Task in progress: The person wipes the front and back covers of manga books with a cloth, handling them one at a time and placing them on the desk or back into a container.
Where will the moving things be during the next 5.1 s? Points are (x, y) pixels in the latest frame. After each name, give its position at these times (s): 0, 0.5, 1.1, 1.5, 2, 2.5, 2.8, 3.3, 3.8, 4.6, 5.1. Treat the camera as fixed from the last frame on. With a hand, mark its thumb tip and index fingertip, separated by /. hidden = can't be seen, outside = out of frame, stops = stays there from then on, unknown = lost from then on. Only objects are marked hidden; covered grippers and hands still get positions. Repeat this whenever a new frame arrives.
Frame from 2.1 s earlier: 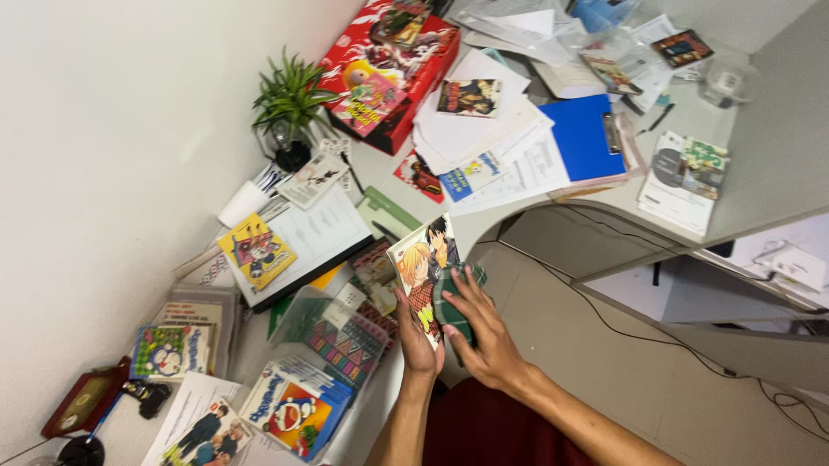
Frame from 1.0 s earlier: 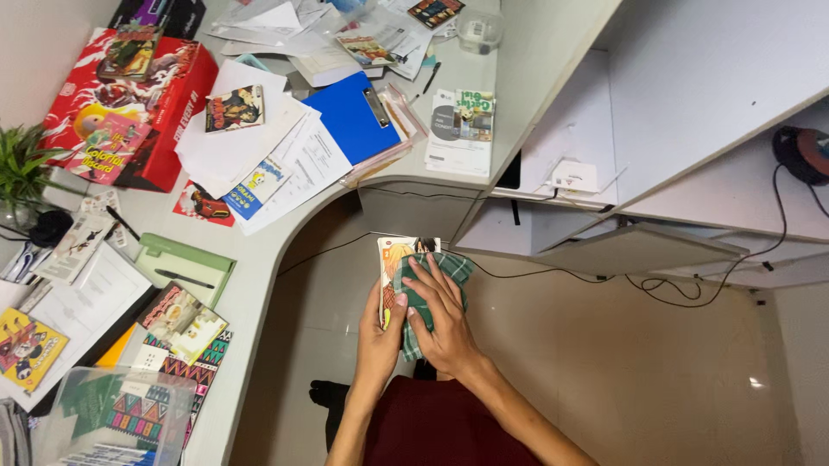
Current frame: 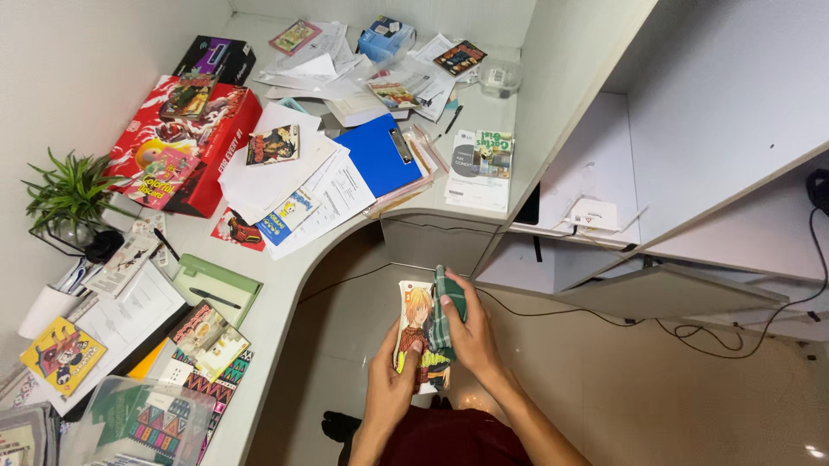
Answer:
manga book with blonde girl and dark-haired boy cover: (422, 335) (424, 325) (399, 286) (376, 250) (336, 242) (291, 254) (289, 255) (307, 266) (307, 258) (294, 255) (283, 263)
green plaid cloth: (444, 315) (457, 303) (440, 300) (403, 298) (361, 266) (299, 283) (280, 292) (298, 273) (275, 280) (285, 255) (285, 255)
left hand: (419, 342)/(409, 315) (414, 331)/(410, 308) (386, 289)/(385, 271) (365, 255)/(364, 239) (326, 247)/(332, 238) (283, 264)/(284, 239) (271, 257)/(293, 245) (292, 258)/(322, 245) (291, 255)/(315, 248) (272, 254)/(287, 234) (263, 251)/(288, 234)
right hand: (447, 300)/(448, 277) (462, 287)/(461, 265) (451, 283)/(447, 264) (417, 282)/(421, 265) (363, 251)/(373, 233) (301, 276)/(312, 254) (281, 286)/(292, 263) (302, 264)/(315, 243) (273, 278)/(295, 252) (272, 263)/(271, 236) (272, 264)/(272, 238)

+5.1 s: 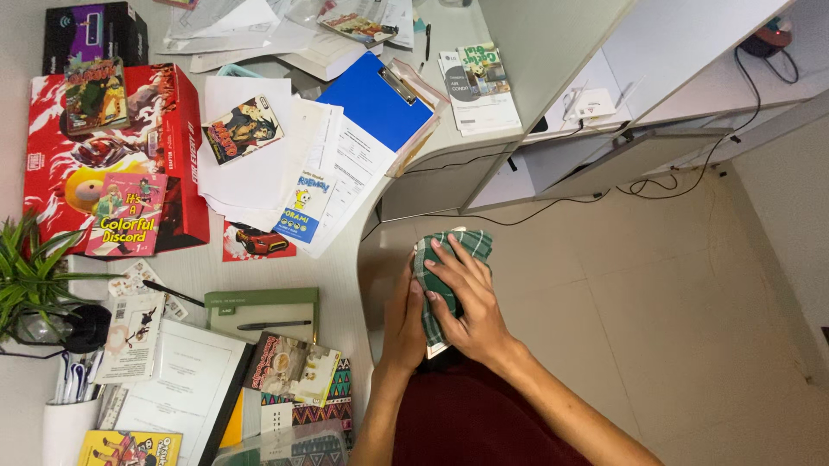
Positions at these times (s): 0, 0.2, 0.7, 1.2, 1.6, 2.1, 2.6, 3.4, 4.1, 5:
manga book with blonde girl and dark-haired boy cover: (439, 287) (428, 286) (419, 278) (421, 274) (417, 276) (426, 267) (430, 265) (421, 293) (429, 261) (439, 256)
green plaid cloth: (451, 278) (444, 270) (433, 277) (438, 276) (436, 281) (438, 286) (445, 275) (438, 282) (461, 266) (455, 296)
left hand: (413, 283)/(418, 251) (417, 283)/(406, 251) (403, 285)/(397, 251) (419, 286)/(404, 253) (405, 288)/(396, 252) (420, 288)/(401, 248) (435, 293)/(410, 251) (414, 299)/(403, 265) (409, 270)/(404, 247) (420, 270)/(426, 251)
right hand: (432, 293)/(428, 264) (427, 282)/(427, 246) (419, 294)/(417, 260) (433, 277)/(439, 242) (426, 294)/(431, 257) (425, 314)/(420, 276) (433, 298)/(428, 260) (432, 282)/(435, 245) (459, 257)/(468, 228) (451, 289)/(485, 273)

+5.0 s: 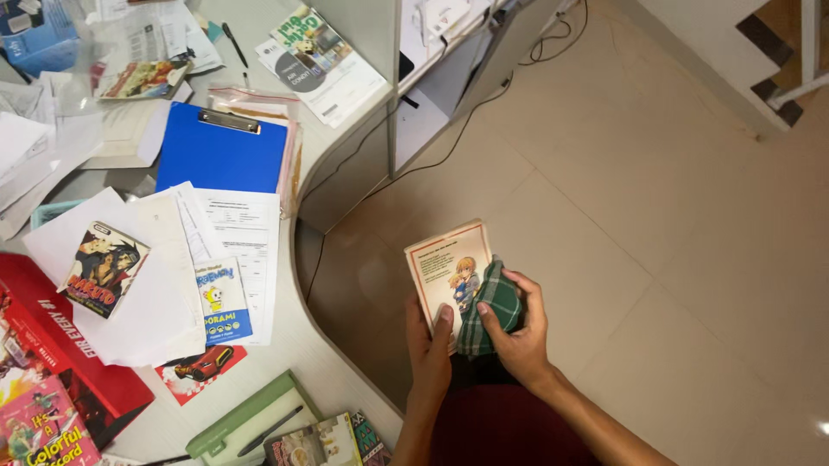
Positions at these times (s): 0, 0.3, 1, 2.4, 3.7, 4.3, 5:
manga book with blonde girl and dark-haired boy cover: (453, 282) (502, 268) (643, 233) (797, 209) (803, 201) outside outside
green plaid cloth: (490, 311) (539, 299) (700, 279) outside outside outside outside
left hand: (444, 308)/(437, 282) (486, 288)/(475, 261) (629, 243)/(618, 215) (770, 201)/(771, 183) (782, 195)/(774, 175) (819, 250)/(817, 228) (815, 248)/(815, 231)
right hand: (482, 305)/(505, 273) (529, 298)/(560, 270) (682, 283)/(714, 255) outside outside outside outside

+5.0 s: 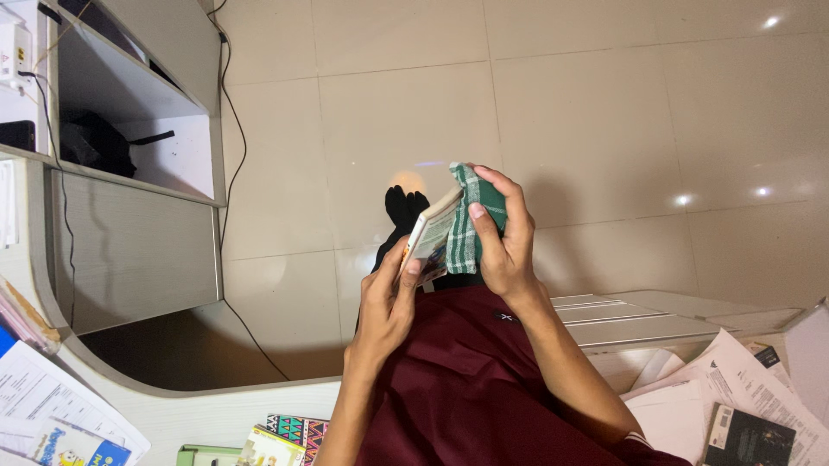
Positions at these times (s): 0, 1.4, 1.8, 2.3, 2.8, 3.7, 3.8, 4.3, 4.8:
manga book with blonde girl and dark-haired boy cover: (434, 236) (388, 187) (386, 179) (353, 177) (377, 167) (388, 235) (384, 243) (401, 265) (395, 284)
green plaid cloth: (474, 217) (454, 225) (453, 225) (430, 232) (439, 216) (416, 260) (411, 271) (421, 306) (431, 294)
left hand: (416, 261)/(417, 233) (362, 221)/(363, 191) (390, 224)/(351, 204) (359, 222)/(316, 212) (393, 219)/(353, 208) (390, 284)/(379, 256) (385, 296)/(376, 268) (397, 306)/(403, 280) (380, 309)/(383, 292)
right hand: (475, 204)/(477, 170) (457, 215)/(458, 184) (471, 202)/(468, 171) (454, 206)/(442, 180) (449, 211)/(450, 176) (407, 291)/(417, 222) (396, 306)/(412, 232) (409, 311)/(412, 255) (418, 283)/(420, 251)

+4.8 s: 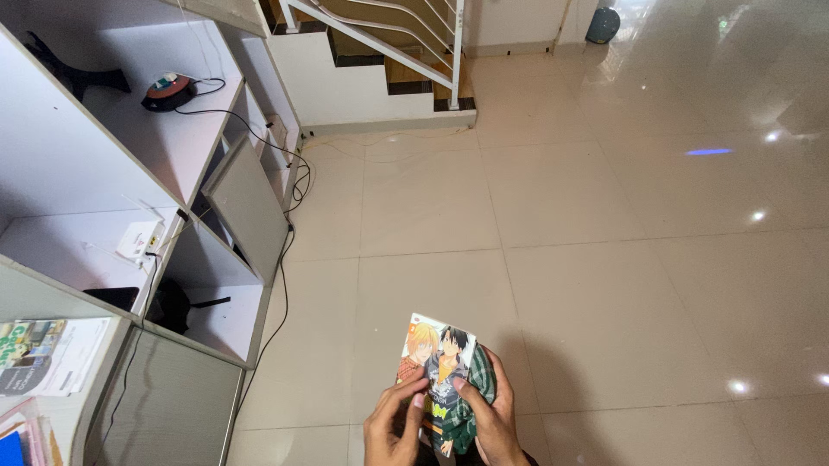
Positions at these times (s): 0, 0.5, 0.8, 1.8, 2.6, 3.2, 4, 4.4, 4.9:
manga book with blonde girl and dark-haired boy cover: (437, 375) (425, 390) (423, 393) (409, 365) outside outside outside outside outside
green plaid cloth: (469, 395) (475, 386) (475, 379) (432, 405) outside outside outside outside outside
left hand: (418, 397)/(424, 381) (389, 383)/(369, 362) (401, 389)/(403, 366) (414, 412)/(412, 373) outside outside outside outside outside
right hand: (458, 380)/(467, 348) (455, 381)/(461, 347) (457, 375)/(464, 345) (420, 417)/(425, 373) outside outside outside outside outside

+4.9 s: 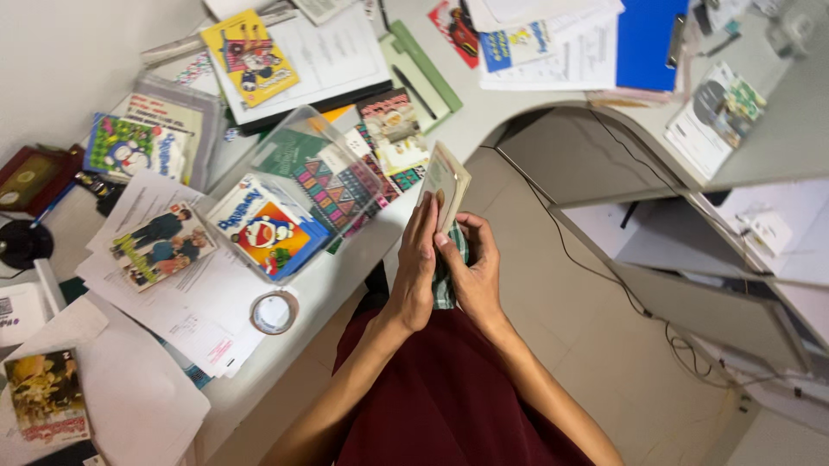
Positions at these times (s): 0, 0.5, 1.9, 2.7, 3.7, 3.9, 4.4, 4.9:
manga book with blonde girl and dark-haired boy cover: (443, 192) (361, 185) (292, 177) (314, 172) (300, 164) (295, 166) (305, 166) (276, 142)
green plaid cloth: (448, 265) (387, 240) (309, 190) (354, 184) (344, 202) (342, 202) (345, 201) (356, 185)
left hand: (426, 250)/(431, 197) (318, 206)/(311, 186) (270, 184)/(296, 172) (285, 177)/(306, 172) (318, 178)/(296, 187) (325, 180)/(293, 189) (332, 176)/(308, 187) (320, 158)/(333, 148)
right hand: (442, 239)/(451, 218) (395, 184)/(391, 166) (289, 181)/(290, 160) (350, 167)/(352, 153) (336, 189)/(335, 173) (334, 191)/(333, 173) (336, 191)/(336, 173) (351, 168)/(351, 154)

